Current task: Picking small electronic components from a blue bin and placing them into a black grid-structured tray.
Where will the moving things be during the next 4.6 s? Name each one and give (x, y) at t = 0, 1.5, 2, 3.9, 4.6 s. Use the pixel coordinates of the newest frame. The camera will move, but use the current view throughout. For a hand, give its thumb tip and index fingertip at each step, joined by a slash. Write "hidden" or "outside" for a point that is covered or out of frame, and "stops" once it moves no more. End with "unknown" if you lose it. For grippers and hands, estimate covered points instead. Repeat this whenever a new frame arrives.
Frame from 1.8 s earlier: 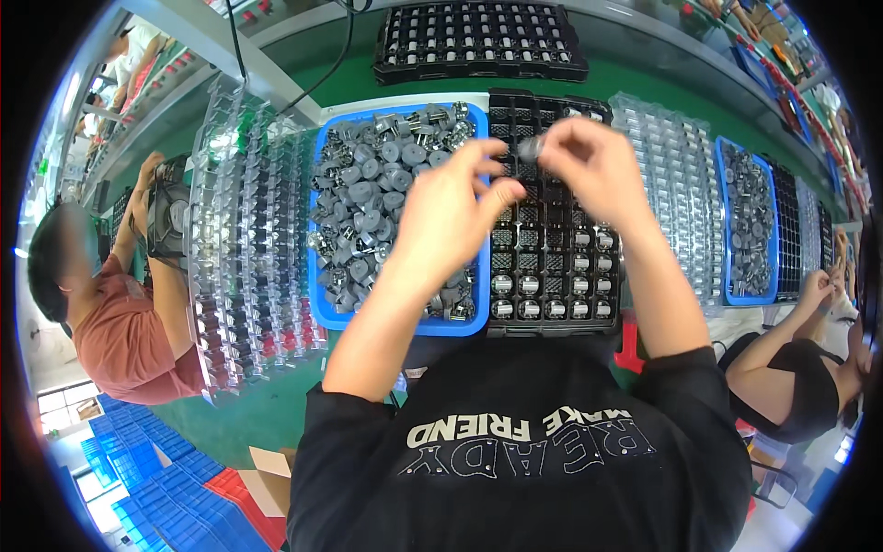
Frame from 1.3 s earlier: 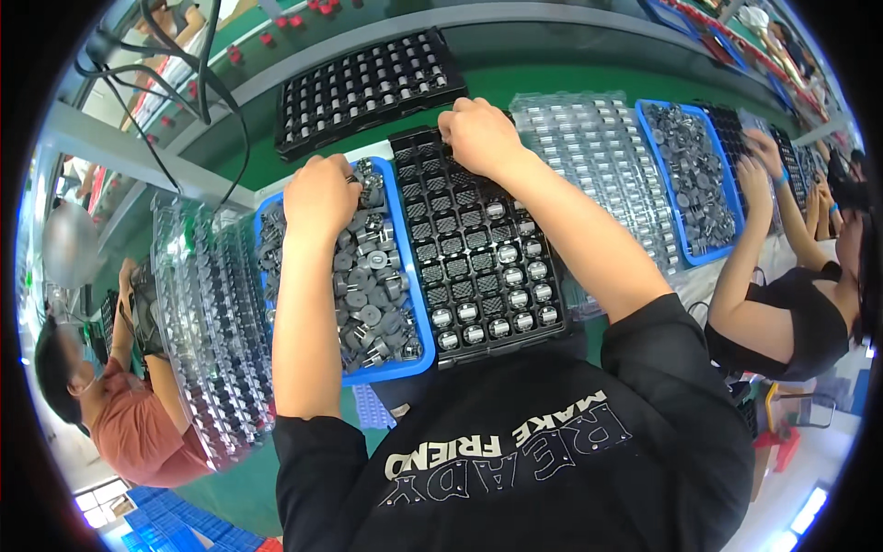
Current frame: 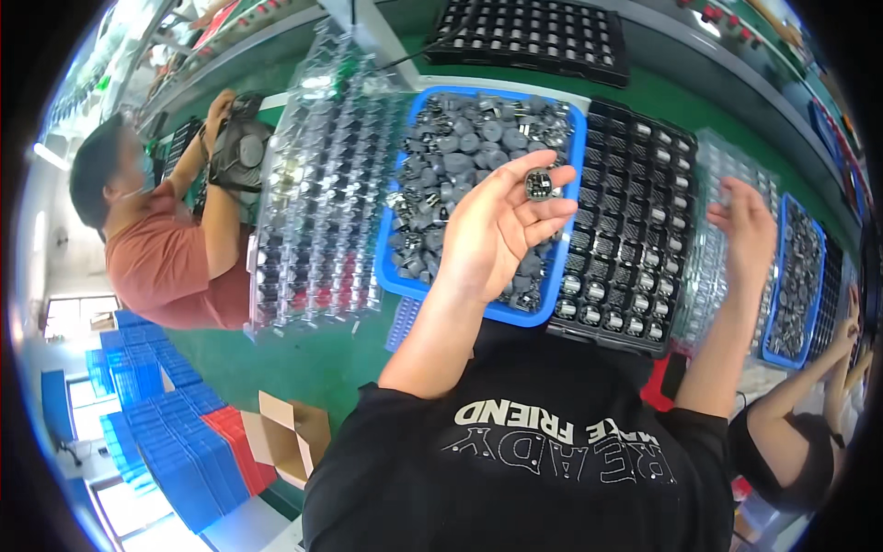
gray round pronged component: (538, 184) (588, 267) (642, 139) (646, 149) (646, 149)
gray round pronged component: hidden hidden hidden (619, 257) (635, 142)
left hand: (512, 174)/(543, 156) (582, 285)/(580, 244) (515, 120)/(508, 98) (608, 266)/(626, 219) (515, 113)/(502, 92)
right hand: (734, 184)/(721, 177) (589, 285)/(611, 260) (654, 146)/(656, 141) (622, 277)/(642, 249) (646, 151)/(651, 146)

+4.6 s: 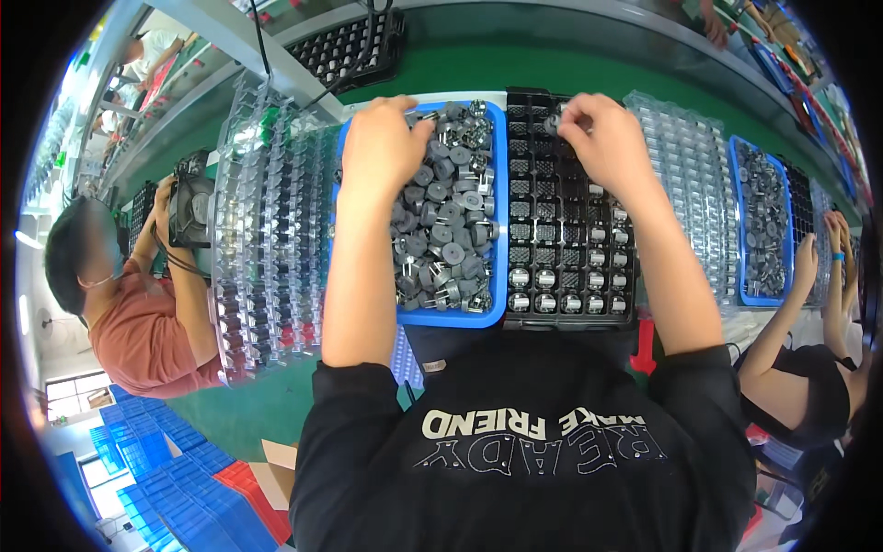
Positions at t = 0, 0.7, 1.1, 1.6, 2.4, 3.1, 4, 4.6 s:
gray round pronged component: (555, 124) (543, 109) stops
gray round pronged component: hidden (398, 130) (476, 190) (509, 232) (521, 246) hidden (570, 147) (570, 147)
gray round pronged component: hidden hidden hidden hidden hidden hidden (443, 192) (468, 232)
small silver metal ring: hidden hidden hidden (625, 185) (533, 240) hidden hidden hidden
left hand: (431, 124)/(416, 107) (404, 142)/(407, 121) (464, 200)/(485, 157) (487, 233)/(504, 195) (517, 260)/(519, 213) (441, 155)/(428, 137) (424, 209)/(436, 159) (450, 230)/(479, 199)
right hand: (568, 130)/(571, 123) (689, 118)/(700, 120) (705, 126)/(706, 125) (633, 187)/(630, 162) (523, 274)/(541, 233) (579, 147)/(578, 143) (719, 132)/(720, 131) (715, 131)/(714, 130)

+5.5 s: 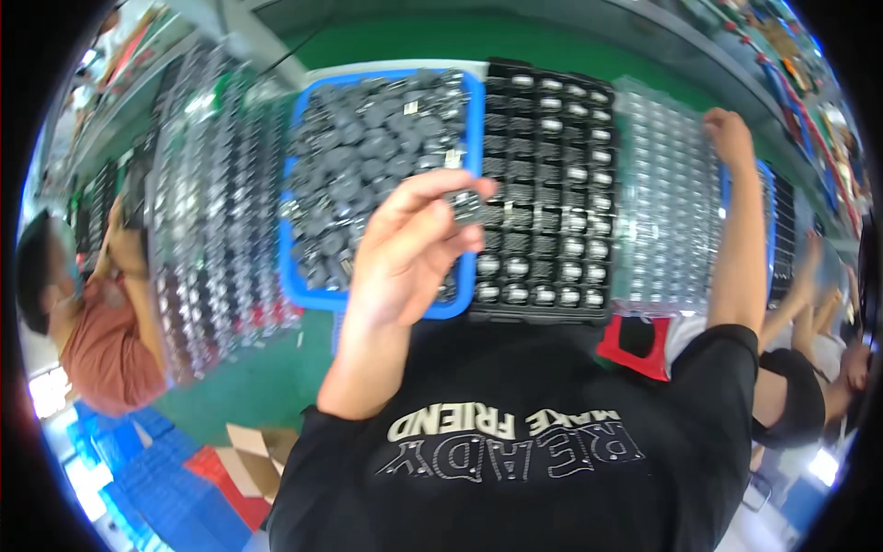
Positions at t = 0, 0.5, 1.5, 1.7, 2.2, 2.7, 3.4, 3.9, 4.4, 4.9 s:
gray round pronged component: (466, 206) (512, 222) (507, 249) (521, 232) (581, 127) stops
gray round pronged component: hidden hidden hidden hidden hidden hidden hidden (385, 124) (532, 212) (528, 235)
small silver metal ring: hidden (571, 223) (534, 225) (527, 225) hidden hidden hidden hidden hidden hidden
left hand: (436, 209)/(461, 170) (502, 236)/(506, 185) (497, 262)/(503, 213) (514, 251)/(517, 208) (427, 91)/(411, 69) (404, 90)/(391, 80) (372, 109)/(368, 99) (391, 137)/(395, 112) (517, 208)/(545, 178) (523, 220)/(539, 207)
right hand: (712, 127)/(708, 117) (571, 239)/(583, 202) (510, 266)/(528, 234) (526, 250)/(542, 226) (589, 128)/(592, 125) (676, 138)/(687, 134) (697, 133)/(701, 130) (696, 119)/(695, 112) (568, 238)/(590, 207) (531, 266)/(563, 231)

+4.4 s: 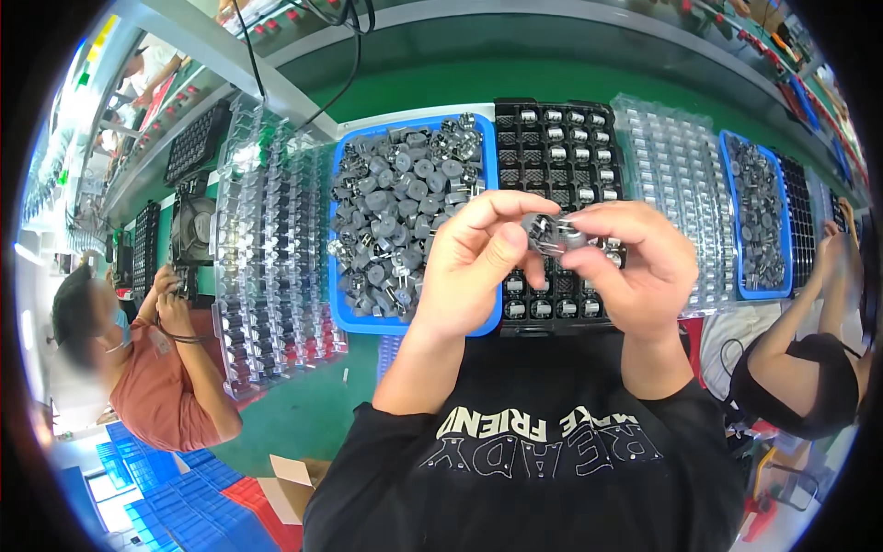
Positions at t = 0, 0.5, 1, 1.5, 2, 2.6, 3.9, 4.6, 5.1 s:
gray round pronged component: (539, 232) (538, 251) (559, 251) (574, 209) (586, 174) stops
gray round pronged component: hidden hidden hidden hidden hidden (440, 192) (545, 231) (566, 179) (563, 173)
left hand: (518, 228)/(545, 202) (525, 237)/(544, 226) (548, 259)/(547, 232) (418, 163)/(399, 150) (390, 159)/(381, 145) (429, 206)/(428, 169) (520, 243)/(512, 204) (390, 174)/(391, 160) (405, 214)/(397, 183)
right hand: (570, 250)/(582, 220) (539, 275)/(560, 242) (559, 265)/(573, 245) (590, 177)/(590, 171) (698, 140)/(706, 140) (713, 138)/(708, 134) (573, 237)/(582, 229) (580, 179)/(583, 178) (620, 157)/(621, 141)

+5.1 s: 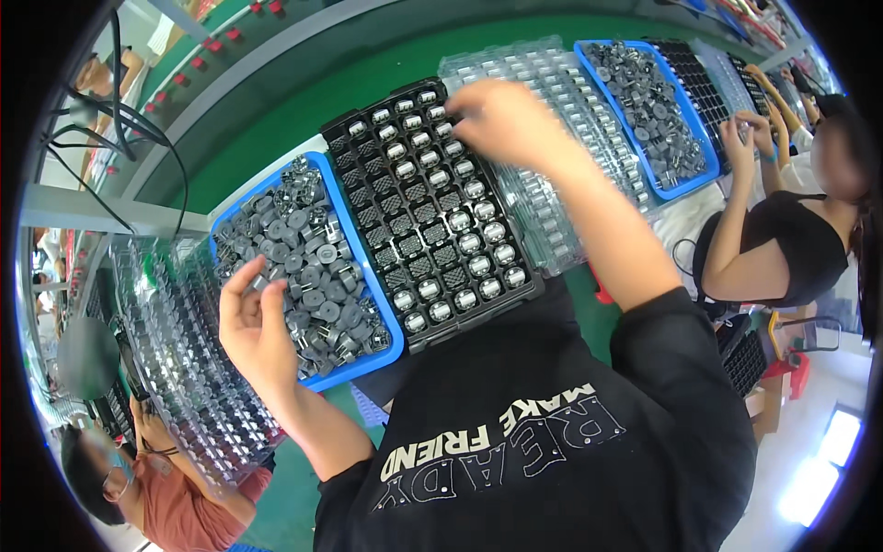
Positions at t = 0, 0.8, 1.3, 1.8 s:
gray round pronged component: (261, 283) (316, 282) (365, 281) (364, 293)
left hand: (272, 283)/(254, 259) (311, 298)/(308, 251) (331, 283)/(373, 257) (340, 286)/(371, 263)
right hand: (466, 123)/(463, 106) (578, 63)/(574, 57) (392, 283)/(379, 253) (379, 309)/(357, 283)

